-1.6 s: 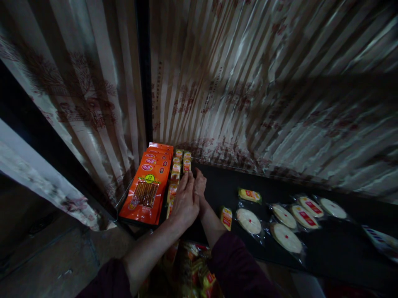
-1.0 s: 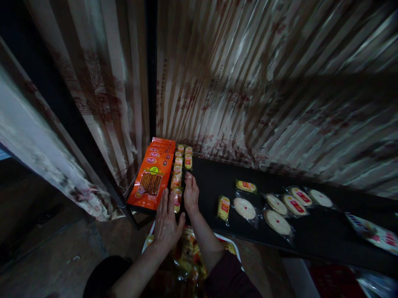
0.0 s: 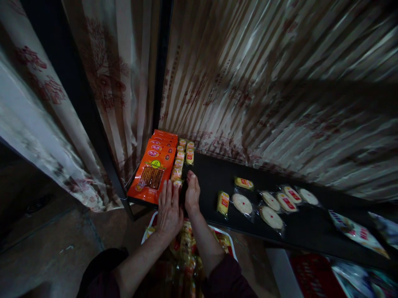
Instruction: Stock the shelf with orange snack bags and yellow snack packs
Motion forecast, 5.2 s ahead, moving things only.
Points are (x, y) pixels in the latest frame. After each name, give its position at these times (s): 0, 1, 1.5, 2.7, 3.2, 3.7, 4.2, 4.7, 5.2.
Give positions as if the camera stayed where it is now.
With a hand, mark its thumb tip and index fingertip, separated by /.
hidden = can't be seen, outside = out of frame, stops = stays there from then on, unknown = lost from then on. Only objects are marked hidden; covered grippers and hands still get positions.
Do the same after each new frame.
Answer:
yellow snack pack with red label: hidden hidden hidden (174, 227) (182, 243) (185, 255) (198, 271) (202, 276) (201, 282)
left hand: (177, 207)/(179, 185) (175, 253)/(185, 238) (162, 248)/(163, 225) (168, 234)/(171, 225) (178, 248)/(179, 238) (179, 265)/(177, 258) (201, 291)/(195, 282) outside/(204, 290) (199, 293)/(199, 283)
right hand: (195, 176)/(189, 171) (204, 245)/(197, 232) (177, 256)/(174, 239) (176, 240)/(176, 226) (186, 253)/(187, 235) (191, 277)/(192, 255) outside/(204, 269) outside/(206, 278) outside/(208, 273)

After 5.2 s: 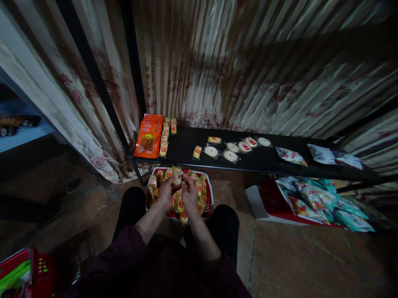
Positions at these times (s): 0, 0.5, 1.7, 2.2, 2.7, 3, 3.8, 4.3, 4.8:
yellow snack pack with red label: (177, 176) (176, 176) (176, 178) (178, 175) (178, 175) (177, 171) (178, 154) (178, 145) (177, 141)
left hand: (176, 178)/(177, 178) (174, 179)/(175, 178) (175, 181)/(174, 180) (174, 181)/(174, 180) (173, 185)/(173, 178) (174, 182)/(175, 176) (173, 165)/(176, 159) (176, 155)/(177, 149) (177, 148)/(178, 144)
right hand: (183, 182)/(181, 174) (182, 183)/(180, 176) (183, 186)/(177, 179) (178, 183)/(178, 179) (180, 182)/(181, 178) (181, 178)/(180, 174) (180, 161)/(179, 157) (179, 152)/(179, 149) (178, 147)/(178, 144)

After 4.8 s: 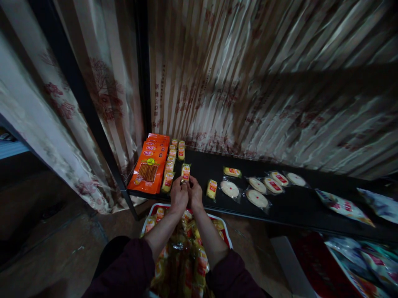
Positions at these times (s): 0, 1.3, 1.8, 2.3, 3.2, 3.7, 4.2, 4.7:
yellow snack pack with red label: (185, 173) (182, 159) stops
left hand: (185, 184)/(186, 178) (198, 162)/(194, 158) unknown
right hand: (186, 181)/(185, 176) (182, 168)/(178, 164) (182, 165)/(179, 164) (184, 166)/(182, 159) (186, 167)/(182, 159) (185, 179)/(181, 170) (179, 189)/(179, 184) (177, 216)/(173, 205)

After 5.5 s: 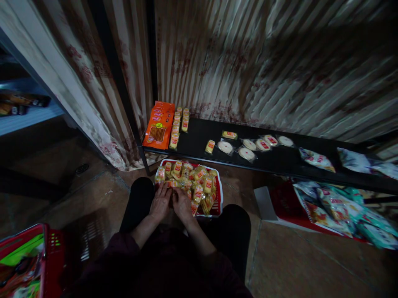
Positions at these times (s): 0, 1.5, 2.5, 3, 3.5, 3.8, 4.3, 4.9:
yellow snack pack with red label: (172, 185) (176, 179) (178, 178) stops
left hand: (165, 200)/(172, 189) (170, 192)/(173, 178) (170, 186)/(173, 179) (175, 181)/(176, 173) (176, 183)/(176, 172) (177, 183)/(178, 172) (179, 182)/(178, 174) (178, 182)/(179, 175)
right hand: (176, 195)/(172, 188) (180, 186)/(178, 179) (180, 180)/(179, 178) (182, 181)/(183, 176) stops

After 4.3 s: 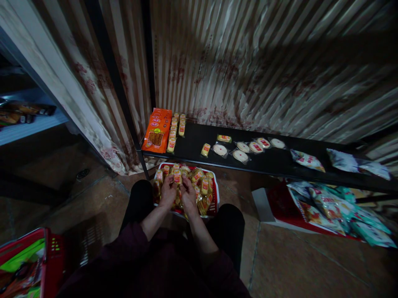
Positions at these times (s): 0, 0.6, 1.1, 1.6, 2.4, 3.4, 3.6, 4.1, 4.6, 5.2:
yellow snack pack with red label: (177, 178) (177, 177) (180, 178) (180, 180) (180, 179) (179, 179) (177, 178) (179, 179) (179, 178) (187, 176)
left hand: (175, 184)/(175, 176) (175, 183)/(176, 177) (175, 184)/(176, 178) (176, 185)/(178, 178) (176, 185)/(178, 177) (175, 184)/(175, 175) (174, 184)/(175, 175) (175, 185)/(177, 177) (176, 184)/(177, 178) (185, 185)/(186, 178)
right hand: (181, 184)/(182, 176) (180, 184)/(181, 177) (183, 184)/(183, 178) (184, 184)/(183, 178) (180, 185)/(183, 177) (179, 188)/(182, 178) (181, 186)/(182, 178) (182, 186)/(183, 179) (182, 185)/(184, 179) (188, 185)/(190, 177)

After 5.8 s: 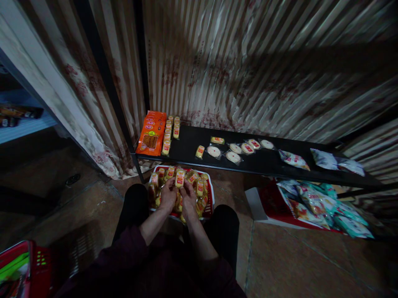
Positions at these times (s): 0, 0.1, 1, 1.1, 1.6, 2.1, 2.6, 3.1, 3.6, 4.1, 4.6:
yellow snack pack with red label: (180, 178) (180, 177) (180, 177) (179, 177) (178, 174) (175, 177) (176, 176) (177, 175) (181, 169) (182, 158) (184, 141)
left hand: (177, 188)/(178, 178) (177, 188)/(177, 178) (177, 185)/(177, 179) (177, 185)/(177, 179) (180, 181)/(178, 178) (174, 180)/(173, 181) (173, 181)/(174, 181) (178, 179)/(177, 179) (179, 175)/(177, 172) (179, 170)/(182, 163) (181, 154)/(185, 146)
right hand: (181, 186)/(184, 179) (182, 186)/(184, 178) (182, 184)/(184, 179) (181, 184)/(184, 178) (179, 184)/(182, 175) (177, 188)/(176, 179) (180, 186)/(177, 179) (180, 184)/(180, 178) (182, 176)/(182, 172) (182, 165)/(183, 161) (184, 147)/(184, 146)

